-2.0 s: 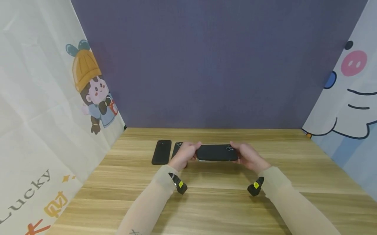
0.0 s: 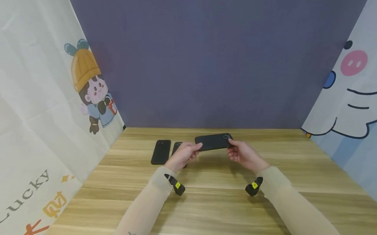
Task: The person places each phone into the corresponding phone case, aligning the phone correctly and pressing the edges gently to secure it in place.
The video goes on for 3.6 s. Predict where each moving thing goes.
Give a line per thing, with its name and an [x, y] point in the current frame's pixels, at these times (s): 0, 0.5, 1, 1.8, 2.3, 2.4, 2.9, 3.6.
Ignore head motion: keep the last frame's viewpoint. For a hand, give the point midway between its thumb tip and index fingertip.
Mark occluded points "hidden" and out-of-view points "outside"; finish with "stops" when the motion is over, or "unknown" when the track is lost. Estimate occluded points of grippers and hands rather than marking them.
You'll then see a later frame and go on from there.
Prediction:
phone in black case: [214, 142] [215, 148] [217, 154] [211, 152] [209, 157] [208, 158] [207, 157] hidden
left hand: [202, 150] [204, 151] [207, 160] [205, 161] [202, 164] stops
right hand: [230, 144] [231, 145] [229, 146] [219, 157] [216, 164] stops

